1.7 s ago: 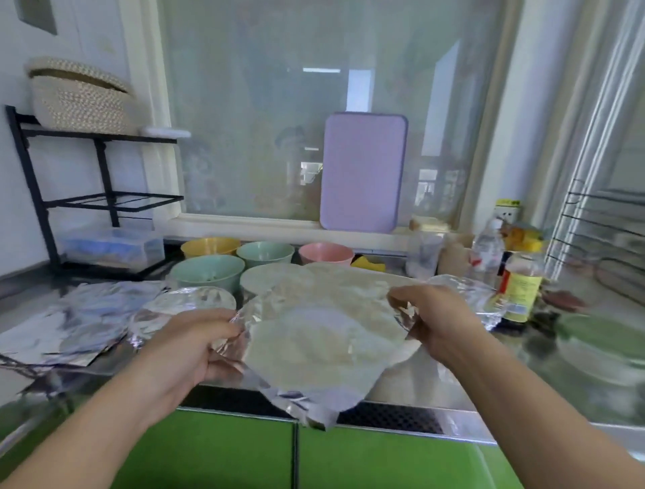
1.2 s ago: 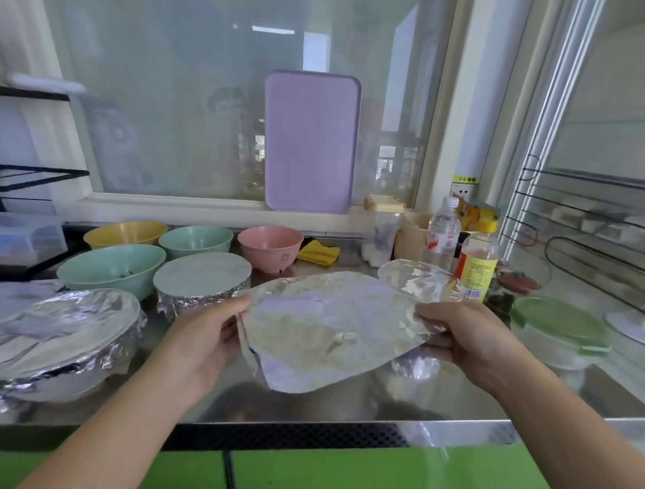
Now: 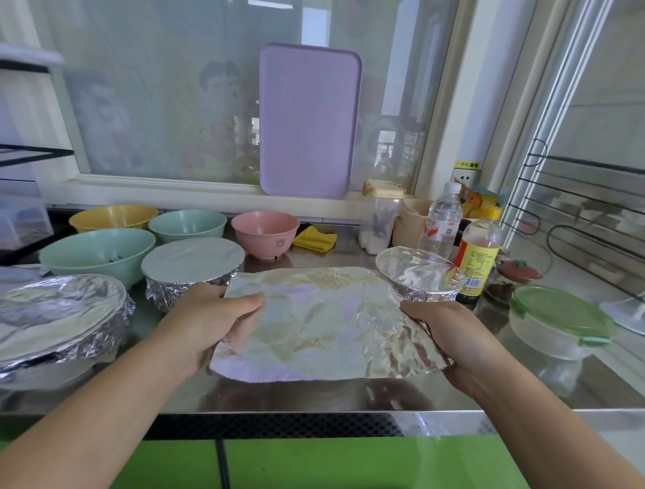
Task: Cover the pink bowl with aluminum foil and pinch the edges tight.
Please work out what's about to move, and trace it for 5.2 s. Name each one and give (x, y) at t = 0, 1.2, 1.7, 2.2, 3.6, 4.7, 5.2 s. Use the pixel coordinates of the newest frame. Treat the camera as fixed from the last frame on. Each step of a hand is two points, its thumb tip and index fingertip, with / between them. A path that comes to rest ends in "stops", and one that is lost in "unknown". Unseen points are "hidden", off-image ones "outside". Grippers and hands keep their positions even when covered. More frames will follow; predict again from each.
left hand: (264, 299)/(250, 326) (320, 300)/(322, 274) (316, 319)/(313, 296) (308, 314)/(309, 300) (365, 347)/(323, 270) (325, 291)/(316, 273) unknown
right hand: (396, 307)/(397, 323) (332, 298)/(334, 304) (327, 288)/(328, 294) (319, 285)/(310, 277) (327, 289)/(328, 295) (342, 303)/(350, 314) (334, 296)/(345, 289)

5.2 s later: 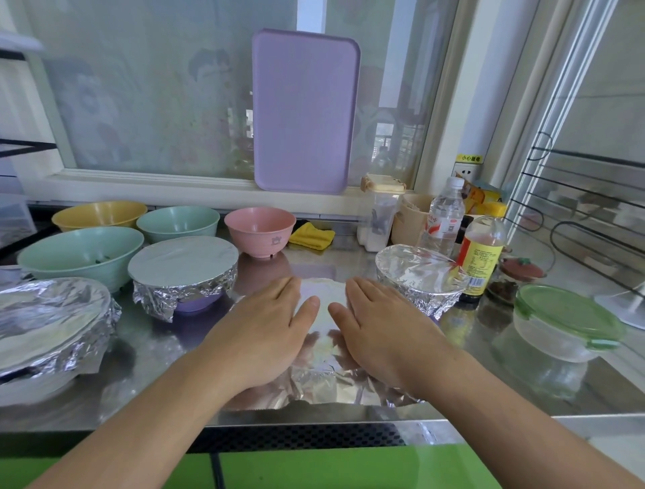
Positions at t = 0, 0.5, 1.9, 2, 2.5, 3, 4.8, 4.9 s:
aluminum foil sheet: (321, 338) (323, 341) (319, 328) (313, 330) (317, 326) (308, 326) (324, 329) (324, 328)
right hand: (334, 301)/(344, 291) (344, 307)/(349, 315) (339, 299)/(346, 308) (321, 299)/(330, 304) (344, 310)/(350, 309) (317, 319)/(335, 283) (340, 287)/(341, 297) (339, 288)/(351, 309)

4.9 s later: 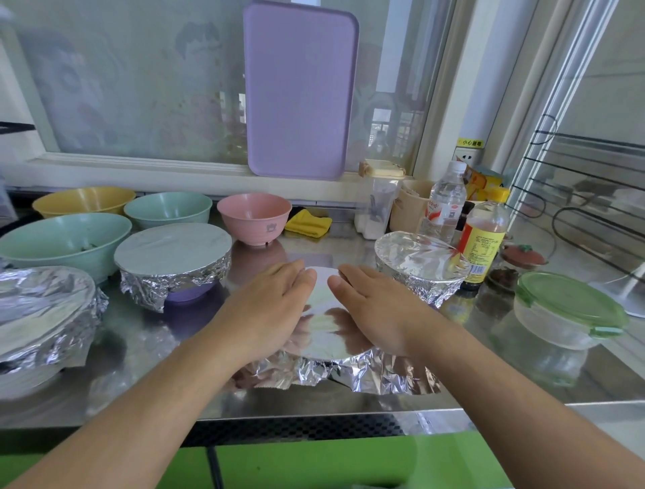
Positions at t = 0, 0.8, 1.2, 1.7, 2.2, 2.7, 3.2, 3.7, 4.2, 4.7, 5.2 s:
aluminum foil sheet: (322, 318) (319, 315) (314, 315) (313, 314) (313, 315) (313, 313) (312, 312) (339, 320) (350, 311) (356, 310) (350, 311)
left hand: (307, 271)/(310, 274) (299, 283)/(293, 268) (320, 355)/(282, 267) (328, 384)/(279, 266) (331, 380)/(263, 259) (328, 381)/(262, 262) (331, 384)/(269, 265) (353, 282)/(331, 263) (388, 341)/(332, 259) (394, 350)/(340, 261) (396, 348)/(341, 257)
right hand: (338, 275)/(351, 298) (342, 287)/(347, 292) (341, 286)/(356, 310) (340, 287)/(345, 278) (319, 377)/(347, 259) (324, 357)/(346, 260) (338, 292)/(355, 258) (348, 301)/(346, 291) (397, 317)/(384, 281) (407, 328)/(401, 310) (378, 282)/(369, 287)

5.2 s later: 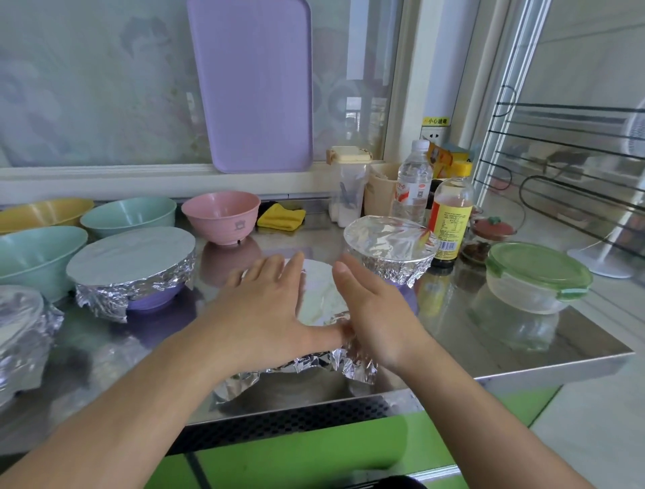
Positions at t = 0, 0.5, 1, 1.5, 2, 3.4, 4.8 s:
aluminum foil sheet: (315, 299) (288, 295) (281, 305) (271, 306) (255, 308) (286, 305) (275, 303)
pale bowl: hidden (294, 363) (286, 348) (281, 352) (280, 349) (292, 356) (282, 358)
left hand: (357, 332)/(305, 246) (302, 297)/(270, 246) (316, 377)/(243, 265) (316, 368)/(221, 266) (309, 370)/(218, 268) (227, 257)/(259, 260) (257, 357)/(234, 296)
right hand: (341, 267)/(336, 274) (318, 268)/(319, 250) (325, 271)/(305, 265) (287, 271)/(299, 275) (235, 257)/(243, 273) (318, 246)/(317, 282) (292, 352)/(275, 340)

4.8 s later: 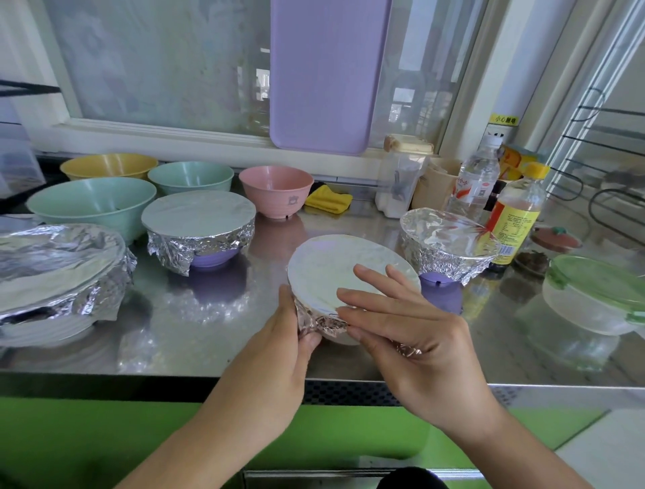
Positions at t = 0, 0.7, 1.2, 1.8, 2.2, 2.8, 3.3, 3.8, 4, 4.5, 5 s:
aluminum foil sheet: (345, 276) (343, 271) (351, 273) (356, 267) (357, 266) (359, 262) stops
pale bowl: (343, 331) (343, 328) (353, 325) (357, 316) (357, 314) (359, 310) (356, 306) stops
left hand: (322, 325)/(303, 264) (339, 304)/(326, 238) (339, 319)/(313, 270) (348, 323)/(346, 277) (345, 309)/(344, 306) (352, 310)/(338, 298) (380, 360)/(351, 346) (358, 338)/(359, 340) (356, 336)/(360, 341) (356, 335)/(339, 317) (361, 332)/(366, 337)
right hand: (357, 326)/(344, 312) (352, 321)/(340, 309) (381, 321)/(377, 307) (383, 313)/(384, 299) (386, 311)/(386, 299) (384, 304)/(384, 299) (400, 297)/(392, 292) (396, 298)/(390, 293) stops

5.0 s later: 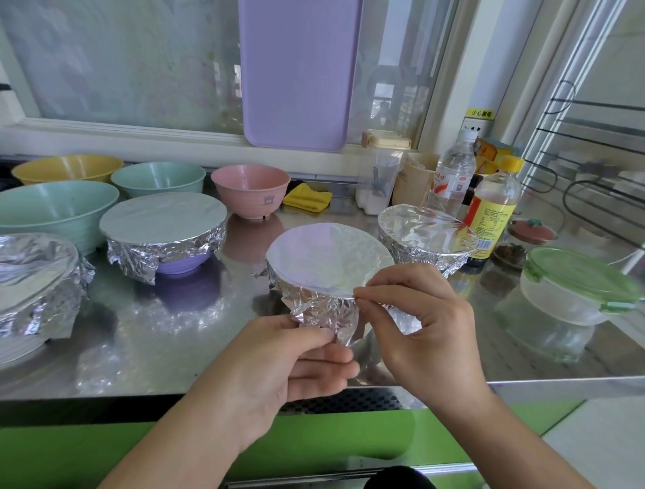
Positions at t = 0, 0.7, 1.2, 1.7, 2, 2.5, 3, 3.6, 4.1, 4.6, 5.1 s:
aluminum foil sheet: (330, 262) (329, 262) (328, 261) (325, 259) (326, 260) (325, 258) (325, 256) (347, 256) stops
left hand: (335, 338)/(341, 343) (324, 333)/(316, 317) (300, 317)/(297, 320) (313, 320)/(284, 303) (319, 291)/(319, 254) (310, 306)/(310, 278) (315, 304)/(317, 288) (384, 274)/(349, 215) (382, 276)/(341, 212) (381, 276)/(340, 217) (381, 273)/(339, 218)
right hand: (368, 301)/(363, 295) (369, 302)/(362, 298) (367, 299)/(361, 294) (361, 297)/(359, 292) (363, 296)/(359, 292) (358, 304)/(392, 292) (347, 313)/(368, 308) (345, 310)/(361, 301) (335, 323)/(366, 305) (344, 310)/(374, 306) (343, 304)/(359, 316)

